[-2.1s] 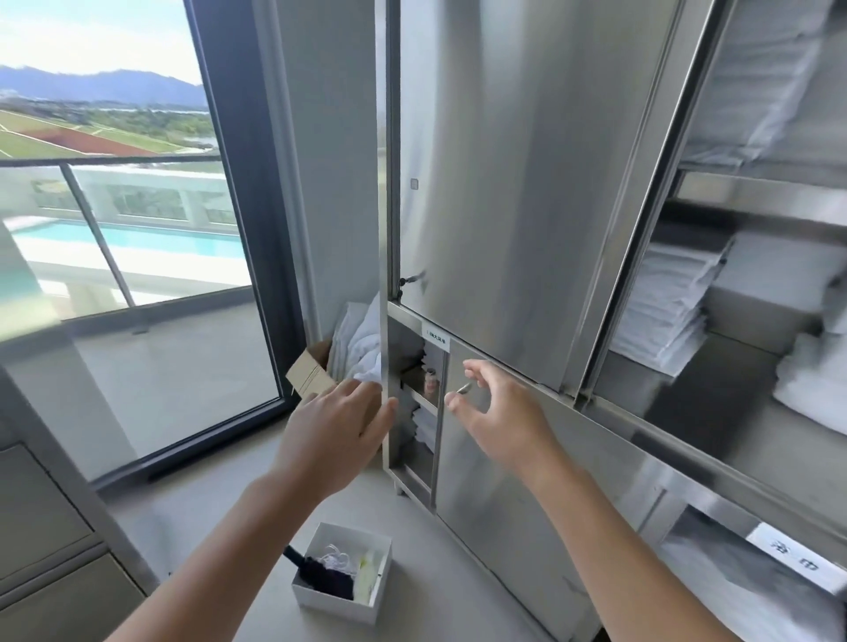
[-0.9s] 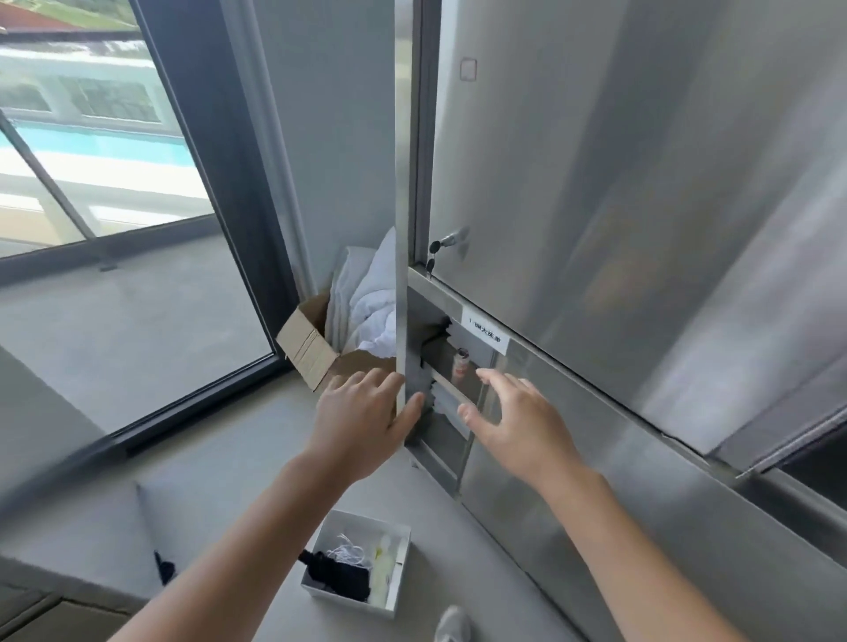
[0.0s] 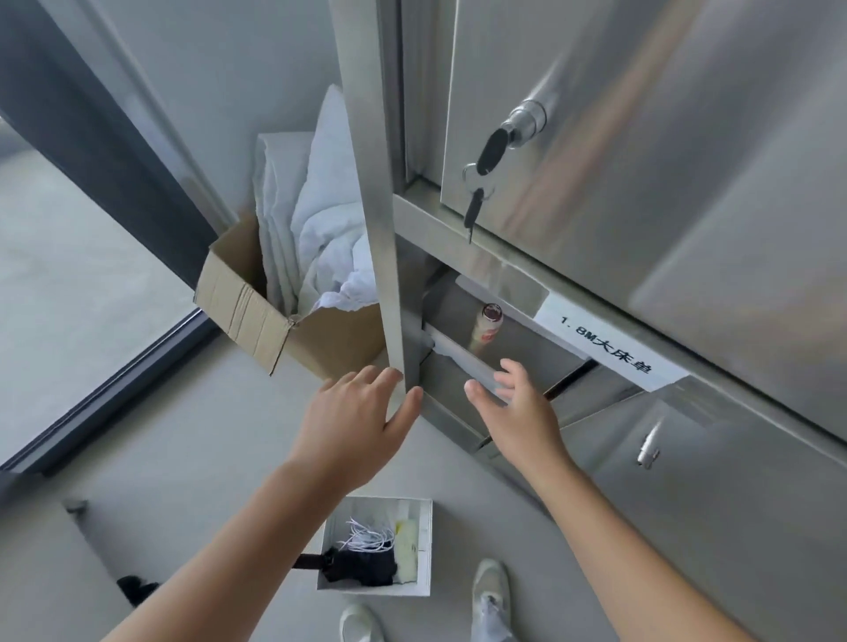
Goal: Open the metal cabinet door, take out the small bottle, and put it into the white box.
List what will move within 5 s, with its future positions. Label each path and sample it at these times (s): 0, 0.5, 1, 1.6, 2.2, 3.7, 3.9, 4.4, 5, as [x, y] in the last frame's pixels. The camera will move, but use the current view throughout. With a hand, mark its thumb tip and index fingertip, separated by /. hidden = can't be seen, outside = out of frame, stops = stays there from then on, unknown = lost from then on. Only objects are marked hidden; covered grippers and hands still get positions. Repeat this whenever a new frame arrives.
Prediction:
small drink bottle with red foil cap: [486, 327] [486, 327] [484, 325] [425, 399] outside [400, 580] [392, 552] [378, 512] [382, 527]
left hand: [415, 388]/[396, 389] [418, 369]/[414, 367] [404, 379]/[399, 375] [339, 461]/[326, 445] outside [364, 629]/[357, 629] [358, 597]/[352, 598] [355, 556]/[354, 558] [357, 573]/[354, 570]
right hand: [468, 381]/[498, 359] [468, 339]/[500, 323] [467, 332]/[481, 326] [404, 423]/[422, 390] outside [393, 602]/[395, 579] [386, 569]/[389, 549] [372, 524]/[374, 508] [375, 525]/[379, 508]

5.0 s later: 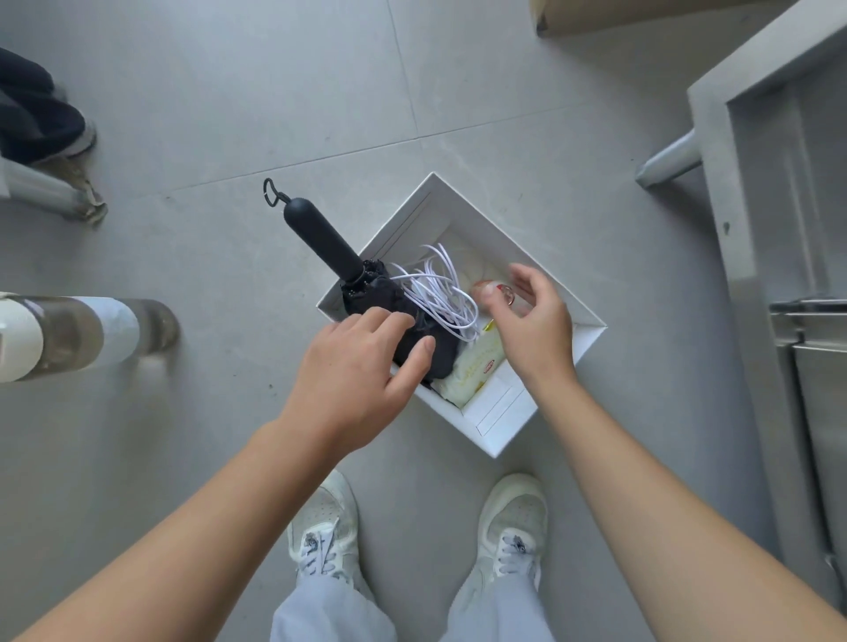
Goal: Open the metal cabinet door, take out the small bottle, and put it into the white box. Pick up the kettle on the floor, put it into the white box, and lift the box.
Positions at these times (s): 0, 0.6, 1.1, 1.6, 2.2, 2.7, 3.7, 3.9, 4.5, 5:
clear water bottle with cream lid: [77, 334] [77, 334] [77, 334] [77, 334] [77, 334] [77, 334] [77, 334] [49, 335] [77, 360] [57, 312]
left hand: [428, 339]/[413, 330] [351, 270]/[338, 260] [24, 535]/[79, 450] outside/[13, 304] outside outside outside outside outside outside
right hand: [488, 287]/[508, 266] [529, 231]/[548, 171] [168, 438]/[224, 305] [78, 285]/[68, 185] [14, 316]/outside outside [56, 396]/[83, 286] [31, 401]/[33, 328] [68, 412]/[70, 351] [23, 370]/[52, 291]

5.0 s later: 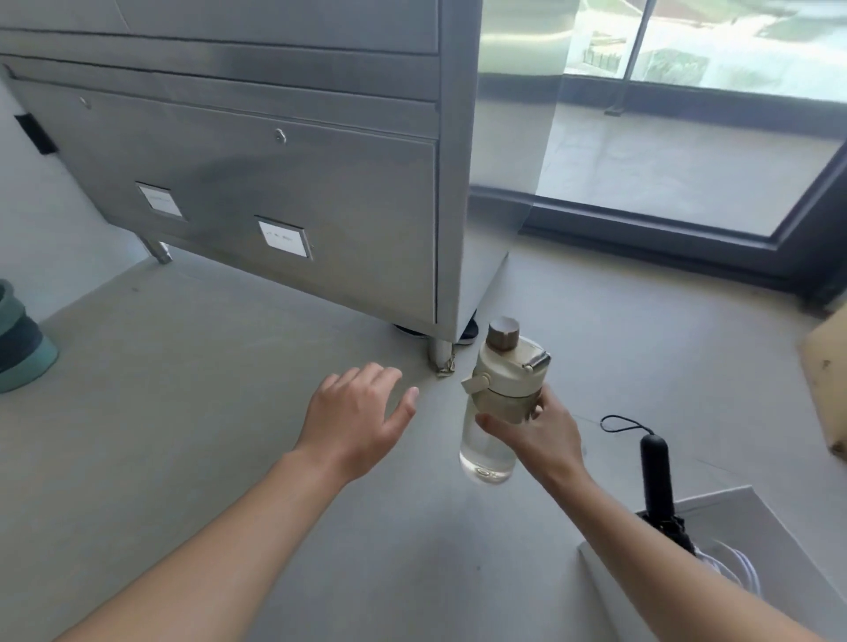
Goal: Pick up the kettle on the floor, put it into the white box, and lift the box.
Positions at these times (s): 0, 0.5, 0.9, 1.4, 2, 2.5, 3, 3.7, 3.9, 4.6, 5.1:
clear water bottle with cream lid: [500, 404] [732, 379] outside outside [820, 532] [809, 518] [756, 512] [750, 517] stops
left hand: [412, 391]/[397, 384] [642, 377]/[613, 369] [784, 456]/[743, 441] [805, 498]/[762, 474] [810, 507]/[764, 483] [797, 503]/[753, 485] [796, 502]/[749, 488] [791, 504]/[744, 490] [782, 497]/[740, 480] [813, 493]/[768, 471] outside/[805, 524]
right hand: [479, 418]/[506, 393] [695, 394]/[722, 362] outside [840, 530]/outside [798, 528]/[836, 510] [797, 518]/[835, 505] [749, 514]/[777, 494] [775, 534]/[795, 501] [804, 521]/[829, 487] outside outside

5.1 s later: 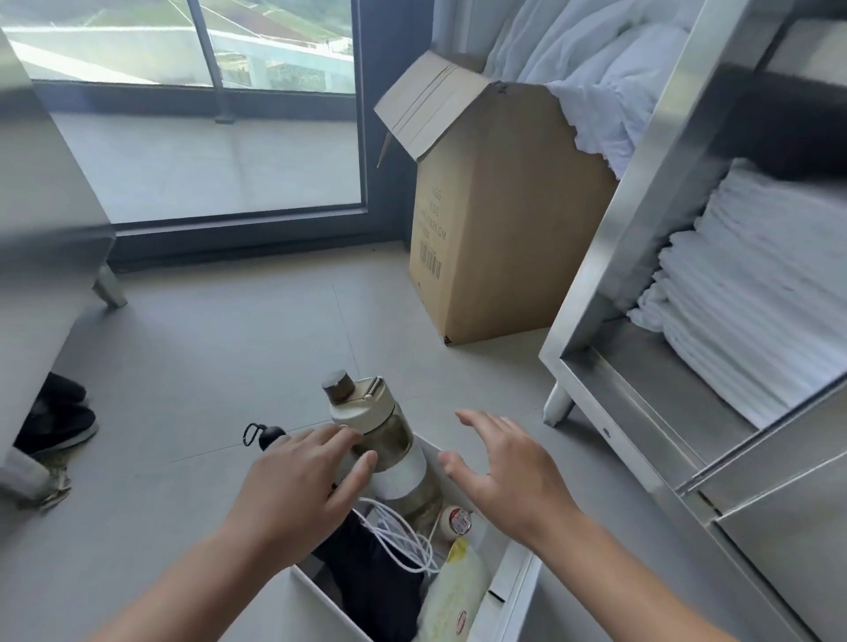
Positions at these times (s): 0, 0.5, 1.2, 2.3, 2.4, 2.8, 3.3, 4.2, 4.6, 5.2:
small drink bottle with red foil cap: [454, 522] [454, 522] [454, 522] [454, 522] [454, 522] [454, 522] [455, 530] [446, 562] [399, 361] [346, 56]
clear water bottle with cream lid: [385, 447] [385, 447] [385, 447] [385, 447] [385, 447] [385, 447] [383, 442] [358, 418] [306, 195] outside
white open box: [417, 556] [417, 556] [417, 556] [417, 556] [417, 556] [415, 548] [413, 546] [386, 571] [309, 317] outside
left hand: [372, 453]/[367, 444] [324, 482]/[324, 493] [281, 510]/[268, 548] [382, 621]/[349, 614] [380, 627]/[347, 613] [367, 608]/[345, 623] [353, 619]/outside outside [72, 408]/outside unknown
right hand: [444, 449]/[455, 406] [400, 448]/[411, 412] [448, 397]/[455, 377] [459, 508]/[463, 480] [458, 506]/[462, 488] [456, 481]/[458, 490] [462, 481]/[489, 502] [461, 484]/[509, 507] [427, 283]/[495, 292] outside

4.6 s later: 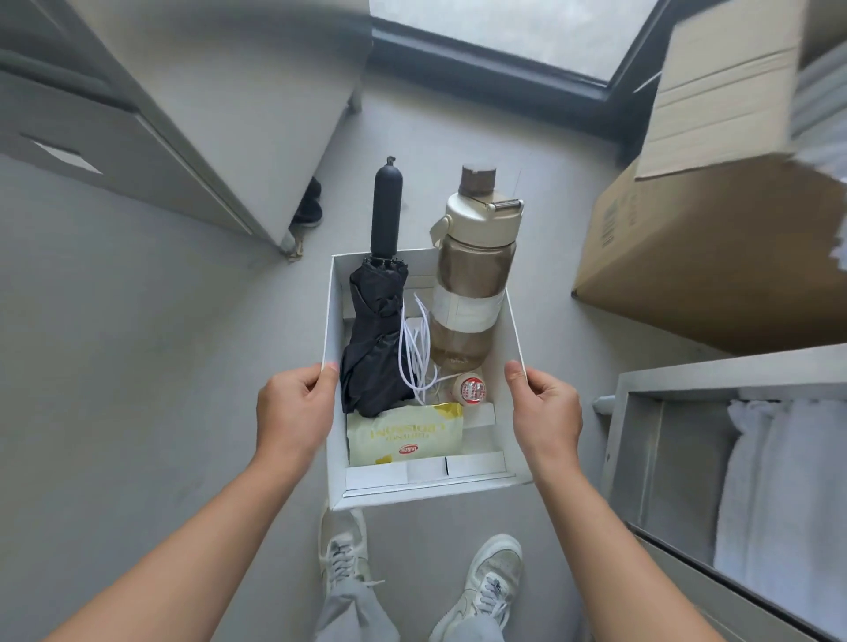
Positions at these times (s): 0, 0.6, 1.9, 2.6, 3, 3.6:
small drink bottle with red foil cap: [468, 389] [502, 308] [536, 74] [521, 149] [512, 194] [502, 207]
clear water bottle with cream lid: [472, 275] [547, 81] outside [557, 43] [540, 111] [532, 130]
white open box: [426, 377] [443, 271] [506, 24] [505, 118] [497, 170] [487, 183]
left hand: [331, 364]/[304, 399] [286, 235]/[231, 284] outside [456, 87]/[441, 87] [455, 147]/[445, 148] [449, 158]/[444, 161]
right hand: [511, 362]/[535, 406] [582, 266]/[613, 343] [590, 41]/[607, 57] [554, 134]/[564, 142] [539, 183]/[547, 191] [527, 196]/[523, 203]

